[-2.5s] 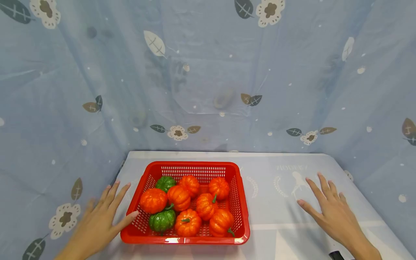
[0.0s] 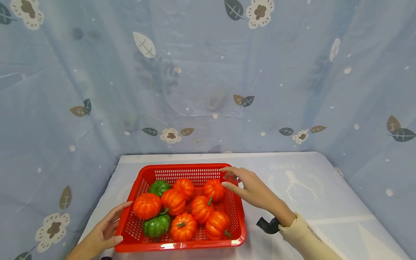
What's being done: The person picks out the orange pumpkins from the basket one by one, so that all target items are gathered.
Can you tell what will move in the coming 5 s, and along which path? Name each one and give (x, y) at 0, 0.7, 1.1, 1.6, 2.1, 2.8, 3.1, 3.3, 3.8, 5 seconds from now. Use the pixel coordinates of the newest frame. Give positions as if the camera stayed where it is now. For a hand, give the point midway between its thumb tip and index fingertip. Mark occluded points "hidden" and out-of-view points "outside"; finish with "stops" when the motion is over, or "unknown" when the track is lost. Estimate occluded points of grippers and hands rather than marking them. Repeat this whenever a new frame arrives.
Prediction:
small orange pumpkin: (173, 201) (173, 201) (173, 201) (172, 202) (174, 203) (178, 191) (185, 186) (192, 182) (212, 173) (253, 166)
right hand: (219, 179) (177, 192) (164, 204) (164, 209) (167, 207) (170, 193) (177, 187) (184, 183) (206, 173) (250, 164)

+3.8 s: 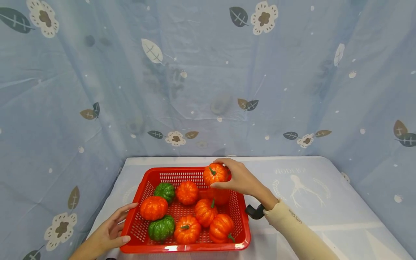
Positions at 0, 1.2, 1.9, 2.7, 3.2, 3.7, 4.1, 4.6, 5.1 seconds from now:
small orange pumpkin: (216, 176) (257, 169) (263, 178) stops
right hand: (210, 175) (254, 167) (261, 175) (262, 167) (243, 164) (214, 170) (190, 179) (165, 194) (146, 212)

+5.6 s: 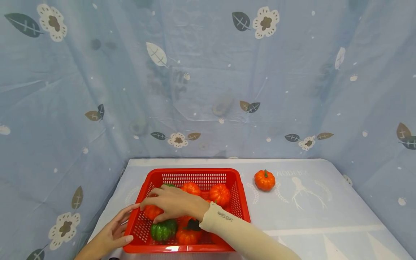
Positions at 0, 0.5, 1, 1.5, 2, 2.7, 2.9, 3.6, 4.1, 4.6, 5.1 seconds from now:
small orange pumpkin: (155, 209) (167, 205) (170, 202) (173, 191) (183, 184) (206, 176) (214, 176) (236, 171) (253, 169) (272, 170) (286, 173)
right hand: (146, 218) (158, 214) (162, 208) (164, 193) (175, 185) (199, 177) (206, 176) (231, 171) (249, 169) (269, 169) (284, 170)

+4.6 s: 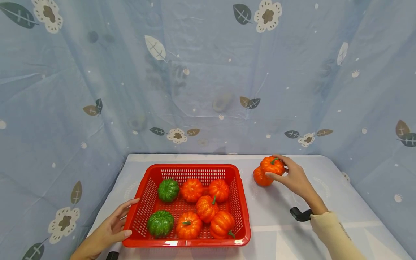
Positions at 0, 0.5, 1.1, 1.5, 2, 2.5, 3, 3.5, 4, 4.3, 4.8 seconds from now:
small orange pumpkin: (272, 167) (286, 170) (287, 175) stops
right hand: (268, 166) (283, 167) (285, 171) (285, 174) (287, 169) (273, 164) (240, 175) (219, 179) (199, 186) (191, 189) (182, 190)

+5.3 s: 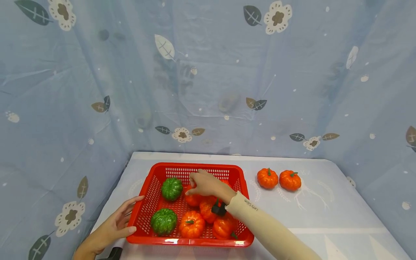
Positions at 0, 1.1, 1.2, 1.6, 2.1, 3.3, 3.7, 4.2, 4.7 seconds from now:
small orange pumpkin: (194, 196) (193, 198) (193, 197) (192, 195) (196, 188) (226, 180) (237, 180) (253, 181) (272, 184)
right hand: (187, 192) (185, 197) (184, 196) (185, 196) (189, 187) (221, 179) (233, 179) (251, 179) (270, 182)

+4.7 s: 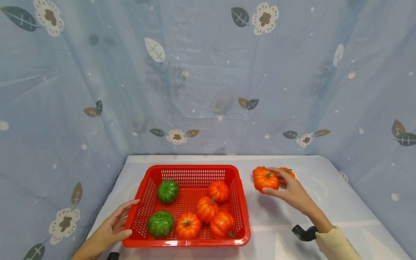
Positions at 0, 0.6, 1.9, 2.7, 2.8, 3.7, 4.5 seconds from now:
small orange pumpkin: (266, 181) (294, 189) (308, 178) stops
right hand: (264, 180) (293, 184) (309, 175) (314, 168) (314, 165) (260, 162) (222, 174)

